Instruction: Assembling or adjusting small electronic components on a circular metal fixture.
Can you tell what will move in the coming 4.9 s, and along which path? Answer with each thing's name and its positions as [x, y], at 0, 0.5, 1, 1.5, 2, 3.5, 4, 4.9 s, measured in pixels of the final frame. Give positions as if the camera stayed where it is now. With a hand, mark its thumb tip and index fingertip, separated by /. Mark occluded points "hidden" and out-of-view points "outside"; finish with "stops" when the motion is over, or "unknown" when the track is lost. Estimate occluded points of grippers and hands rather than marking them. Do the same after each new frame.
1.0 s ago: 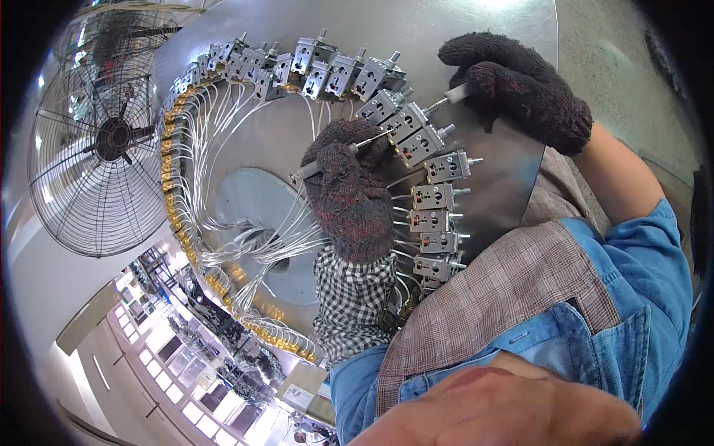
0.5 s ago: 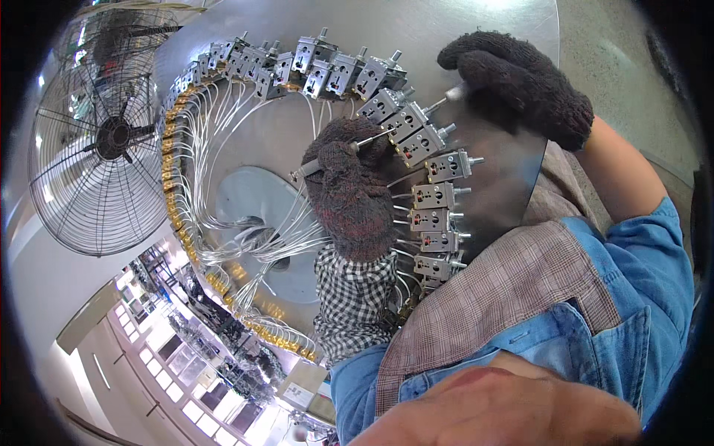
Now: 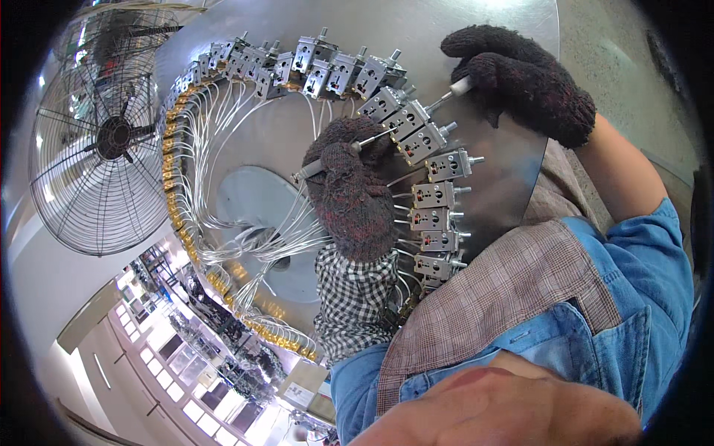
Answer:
gray-handled screwdriver: [339, 155] [340, 150] [340, 144] [339, 136] [341, 132] [336, 107] [341, 95] [334, 84]
white-handled screwdriver: [460, 87] [456, 85] [458, 75] [458, 71] [463, 66] [461, 38] [466, 28] [487, 14]
left hand: [329, 155]/[340, 127] [327, 150]/[337, 119] [326, 143]/[336, 113] [324, 134]/[340, 108] [324, 132]/[333, 101] [323, 99]/[336, 79] [332, 81]/[352, 67] [315, 82]/[335, 55]
right hand: [477, 67]/[452, 52] [473, 61]/[447, 50] [474, 48]/[454, 41] [470, 41]/[454, 36] [477, 35]/[456, 34] [478, 10]/[454, 11] [471, 1]/[459, 11] [502, 2]/outside

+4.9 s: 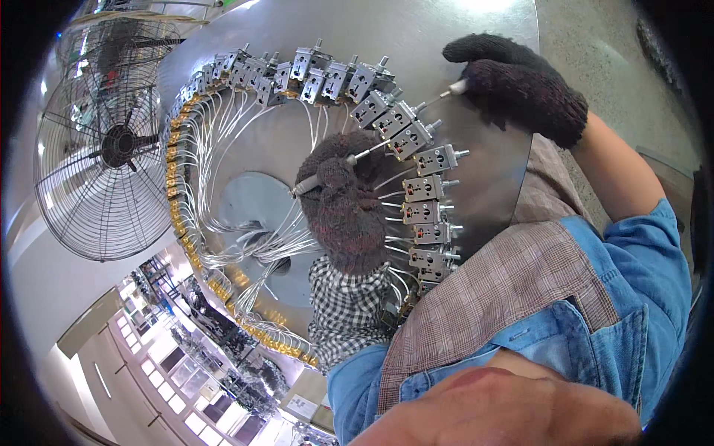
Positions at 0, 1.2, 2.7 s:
gray-handled screwdriver: [337, 168] [347, 160] [351, 151]
left hand: [324, 171]/[336, 140] [330, 158]/[355, 136] [343, 143]/[365, 125]
right hand: [469, 80]/[451, 62] [465, 64]/[447, 65] [460, 50]/[446, 57]

